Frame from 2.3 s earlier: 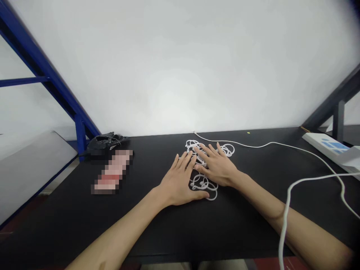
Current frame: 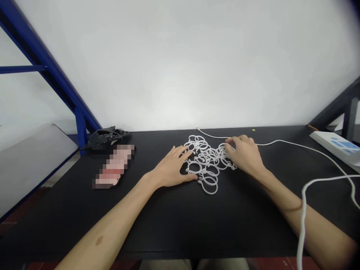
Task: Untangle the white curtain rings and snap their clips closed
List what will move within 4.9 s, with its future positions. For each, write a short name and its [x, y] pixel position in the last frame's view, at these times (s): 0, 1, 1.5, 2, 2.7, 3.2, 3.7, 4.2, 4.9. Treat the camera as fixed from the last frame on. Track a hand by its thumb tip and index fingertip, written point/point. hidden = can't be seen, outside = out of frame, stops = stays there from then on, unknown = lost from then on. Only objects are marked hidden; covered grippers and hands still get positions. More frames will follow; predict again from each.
pile of white curtain rings: [208, 157] [206, 155] [200, 154] stops
white curtain ring: hidden [198, 162] [199, 161] [197, 161] [157, 144] [149, 148] stops
white curtain ring: hidden hidden hidden hidden [180, 158] [180, 157] [189, 160] [192, 163] [192, 163]
left hand: [199, 178]/[194, 152] [202, 166]/[201, 167] [205, 169]/[195, 170] [205, 169]/[197, 166] [163, 146]/[161, 147] [176, 157]/[177, 161] [187, 155]/[192, 157] [193, 160]/[198, 153] [200, 171]/[199, 155]
right hand: [227, 144]/[227, 142] [205, 158]/[201, 160] [205, 164]/[199, 156] [208, 160]/[204, 159] [202, 165]/[199, 158] [202, 165]/[199, 161] [202, 165]/[195, 157] [203, 164]/[199, 162] [205, 162]/[201, 163]

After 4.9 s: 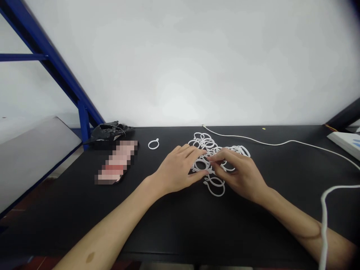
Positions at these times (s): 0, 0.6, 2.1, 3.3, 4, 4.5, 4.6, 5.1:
white curtain ring: [201, 164] [159, 143] [157, 147] stops
white curtain ring: hidden [201, 165] [202, 161] [166, 145] [159, 150] stops
left hand: [208, 172]/[207, 154] [162, 143]/[160, 136] [209, 168]/[205, 171] [168, 146]/[167, 149] [199, 156]/[199, 165] [202, 160]/[204, 158] [204, 162]/[205, 156] [202, 164]/[200, 156]
right hand: [214, 162]/[210, 163] [205, 173]/[203, 172] [213, 161]/[208, 156] [200, 177]/[199, 172] [207, 167]/[201, 163] [210, 163]/[204, 161] [211, 161]/[206, 160] [210, 160]/[206, 154]

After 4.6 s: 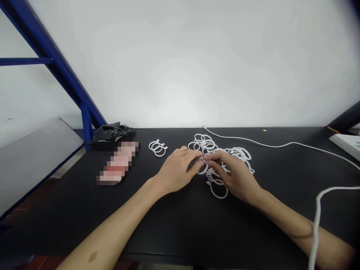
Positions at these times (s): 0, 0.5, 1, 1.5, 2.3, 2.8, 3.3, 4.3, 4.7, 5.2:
white curtain ring: [201, 166] [198, 163] [160, 148] [159, 157] stops
white curtain ring: hidden hidden hidden [205, 163] [205, 161] [203, 157] [193, 158] [203, 161] [190, 153] [178, 154]
left hand: [204, 163]/[204, 158] [202, 166]/[200, 158] [165, 153]/[167, 147] [208, 171]/[211, 157] [206, 159]/[204, 165] [200, 154]/[199, 164] [196, 149]/[196, 161] [208, 168]/[206, 168] [193, 156]/[191, 158] [183, 155]/[186, 149]
right hand: [210, 163]/[205, 162] [210, 162]/[205, 156] [213, 169]/[210, 169] [215, 164]/[211, 161] [203, 169]/[208, 165] [211, 157]/[212, 161] [212, 155]/[216, 160] [214, 160]/[212, 161] [208, 161]/[205, 153] [209, 162]/[206, 161]

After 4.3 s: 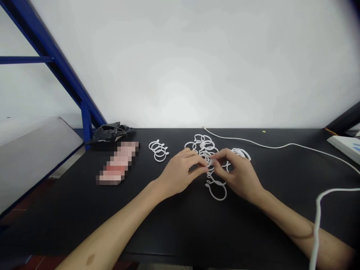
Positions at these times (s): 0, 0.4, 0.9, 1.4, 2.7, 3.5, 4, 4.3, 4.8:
white curtain ring: [205, 161] [191, 154] [179, 154] [168, 155] stops
white curtain ring: hidden hidden hidden [206, 160] [214, 160] [206, 164] [204, 165] [201, 158] [164, 146]
left hand: [208, 169]/[207, 169] [194, 156]/[192, 159] [184, 155]/[187, 149] [202, 162]/[202, 154] [226, 182]/[217, 156] [210, 169]/[210, 156] [214, 168]/[208, 155] [208, 160]/[203, 149] [172, 144]/[168, 138]
right hand: [214, 161]/[213, 161] [209, 162]/[206, 153] [209, 162]/[207, 162] [214, 156]/[212, 156] [219, 148]/[216, 156] [214, 168]/[204, 161] [216, 161]/[210, 160] [214, 160]/[208, 151] [209, 163]/[208, 163]

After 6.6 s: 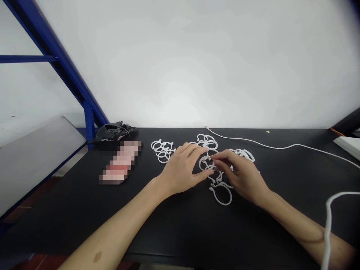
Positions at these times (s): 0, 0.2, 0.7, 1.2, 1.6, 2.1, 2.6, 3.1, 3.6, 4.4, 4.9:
white curtain ring: [206, 164] [207, 165] [207, 166] [167, 144] [165, 146] [165, 146] [165, 146] hidden hidden hidden hidden
white curtain ring: hidden hidden hidden [212, 172] [212, 172] [211, 163] [208, 161] [210, 160] [209, 159] [208, 163] [181, 143]
left hand: [213, 170]/[211, 154] [213, 171]/[211, 157] [213, 172]/[212, 160] [170, 145]/[166, 137] [196, 159]/[198, 150] [199, 157]/[205, 152] [206, 162]/[204, 164] [206, 158]/[204, 165] [206, 158]/[203, 163] [214, 169]/[209, 170] [185, 148]/[182, 151]
right hand: [216, 161]/[212, 160] [217, 162]/[213, 161] [216, 162]/[213, 163] [212, 166]/[213, 168] [212, 167]/[212, 169] [214, 163]/[212, 165] [209, 170]/[207, 152] [211, 167]/[210, 148] [214, 165]/[209, 153] [217, 160]/[214, 162] [209, 172]/[206, 161]

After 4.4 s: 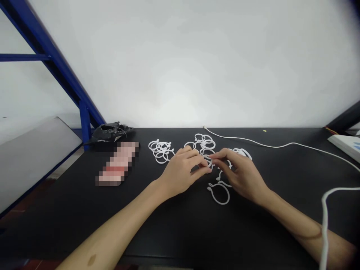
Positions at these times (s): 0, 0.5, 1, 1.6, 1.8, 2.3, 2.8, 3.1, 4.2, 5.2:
white curtain ring: [205, 163] [178, 143] [171, 147] [171, 147] [171, 147] [171, 147] [171, 147] [171, 147] [171, 147] hidden
white curtain ring: hidden [206, 166] [202, 160] [203, 161] [199, 163] [202, 165] [203, 163] [202, 163] [169, 140] [170, 141]
white curtain ring: hidden hidden hidden [208, 153] [208, 153] [208, 153] [208, 153] [208, 153] [208, 154] [200, 164]
left hand: [211, 168]/[207, 170] [182, 148]/[179, 151] [194, 158]/[200, 151] [199, 156]/[199, 153] [198, 158]/[200, 158] [206, 163]/[207, 160] [211, 169]/[207, 156] [213, 170]/[207, 157] [170, 141]/[169, 140] [199, 158]/[202, 160]
right hand: [214, 160]/[212, 161] [207, 171]/[204, 161] [209, 166]/[206, 166] [214, 166]/[206, 168] [211, 167]/[206, 161] [211, 163]/[208, 162] [212, 161]/[209, 160] [212, 161]/[210, 162] [216, 159]/[213, 154] [208, 168]/[205, 158]

